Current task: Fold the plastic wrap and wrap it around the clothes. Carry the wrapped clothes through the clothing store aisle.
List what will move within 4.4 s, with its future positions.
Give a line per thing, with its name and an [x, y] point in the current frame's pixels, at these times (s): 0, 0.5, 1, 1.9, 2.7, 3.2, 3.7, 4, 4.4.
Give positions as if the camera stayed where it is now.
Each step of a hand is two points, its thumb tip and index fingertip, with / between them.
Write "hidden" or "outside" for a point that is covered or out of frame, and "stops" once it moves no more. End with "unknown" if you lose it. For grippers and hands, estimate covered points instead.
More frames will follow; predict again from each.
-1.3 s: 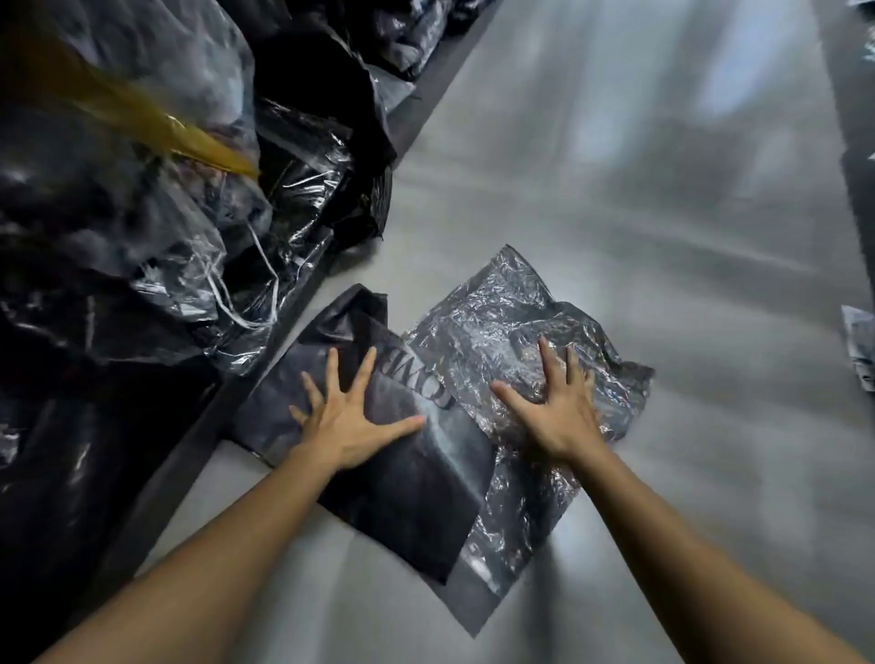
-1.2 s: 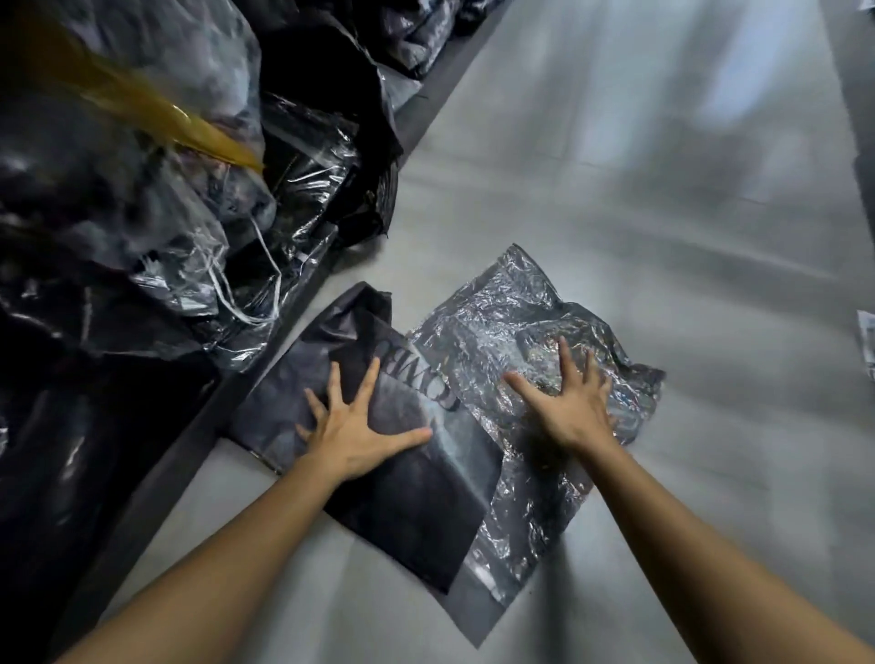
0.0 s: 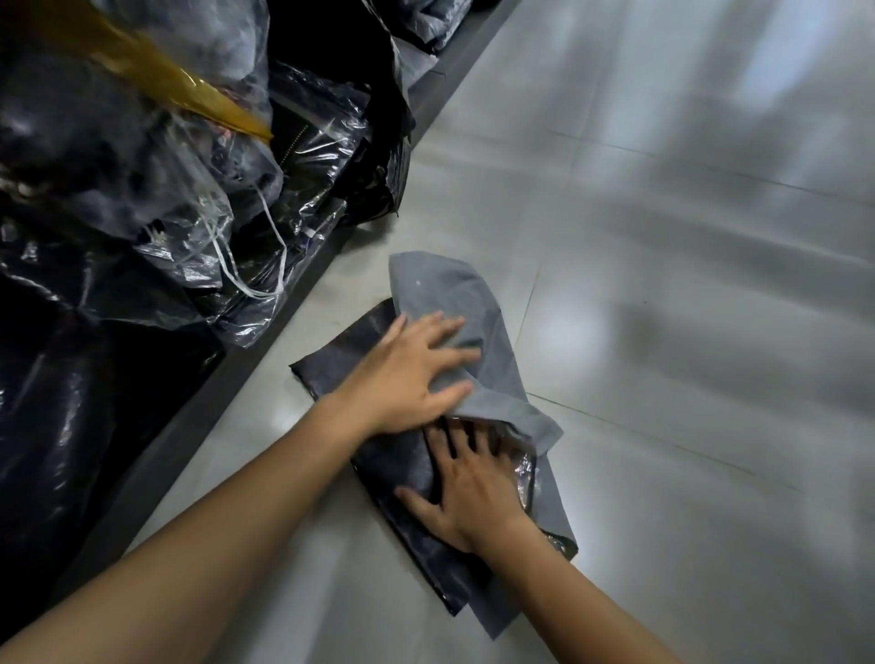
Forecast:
grey plastic wrap and dark clothing bundle: [444, 418] [447, 431] [449, 435] [441, 459] [461, 388] [526, 381] [525, 370] [543, 365] [712, 323]
left hand: [468, 381]/[480, 342] [451, 427]/[464, 370] [437, 468]/[453, 381] [418, 488]/[462, 373] [445, 382]/[450, 354] [499, 419]/[522, 316] [516, 414]/[527, 320] [513, 403]/[522, 338] [650, 403]/[648, 268]
right hand: [400, 486]/[432, 418] [435, 422]/[454, 394] [437, 540]/[472, 414] [442, 502]/[500, 396] [533, 399]/[530, 343] [488, 404]/[577, 309] [535, 414]/[514, 341] [562, 412]/[547, 339] [770, 434]/[714, 282]

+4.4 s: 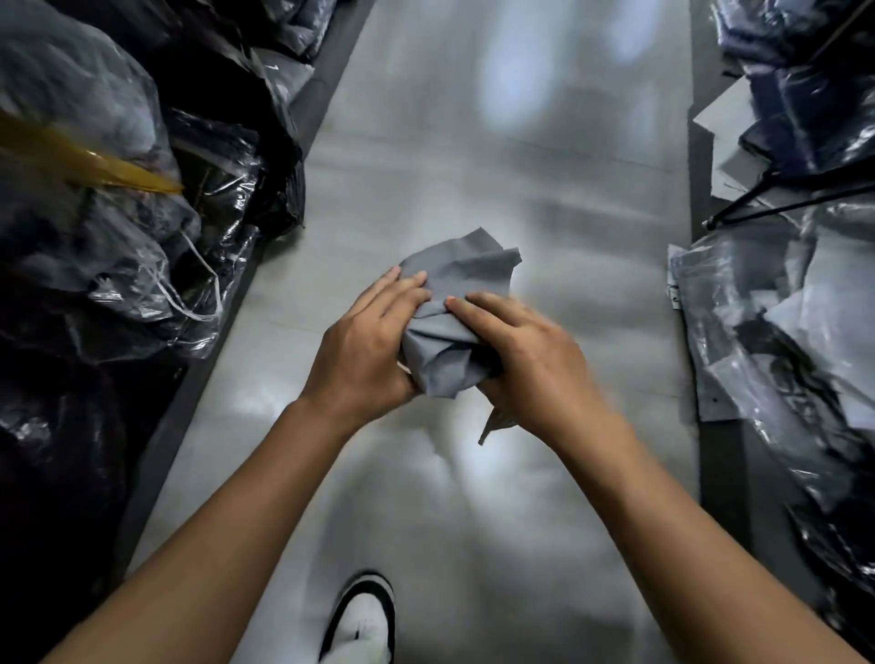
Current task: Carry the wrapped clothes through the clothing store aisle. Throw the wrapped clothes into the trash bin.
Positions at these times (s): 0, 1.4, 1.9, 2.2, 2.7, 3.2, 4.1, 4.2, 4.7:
grey plastic wrap and dark clothing bundle: [454, 322] hidden hidden hidden outside outside outside outside outside

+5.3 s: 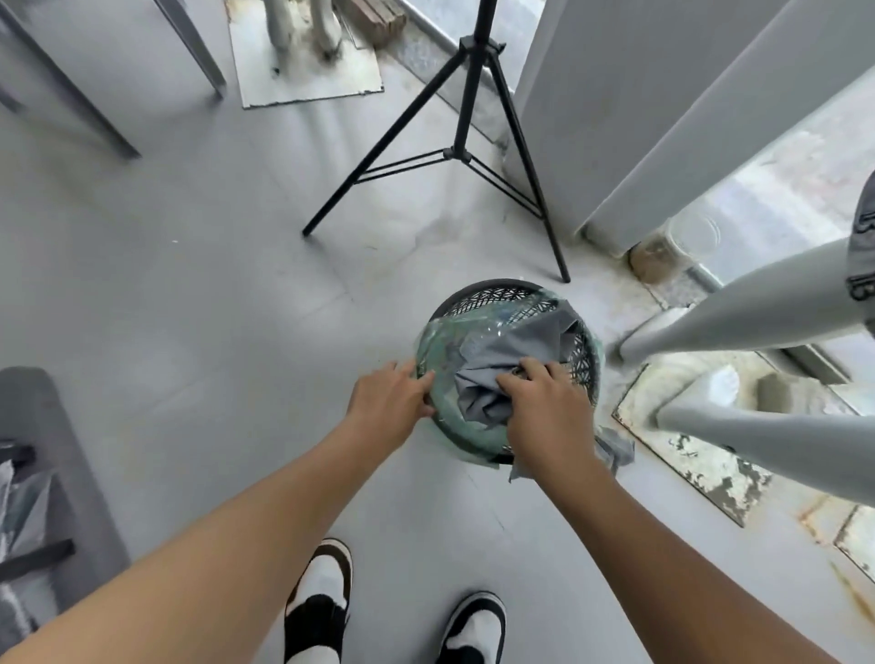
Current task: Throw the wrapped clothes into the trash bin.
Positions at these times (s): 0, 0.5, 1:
grey plastic wrap and dark clothing bundle: [509, 367] [484, 382] [483, 362]
right hand: [520, 411]/[504, 382] [469, 415]/[465, 363] [483, 388]/[467, 352]

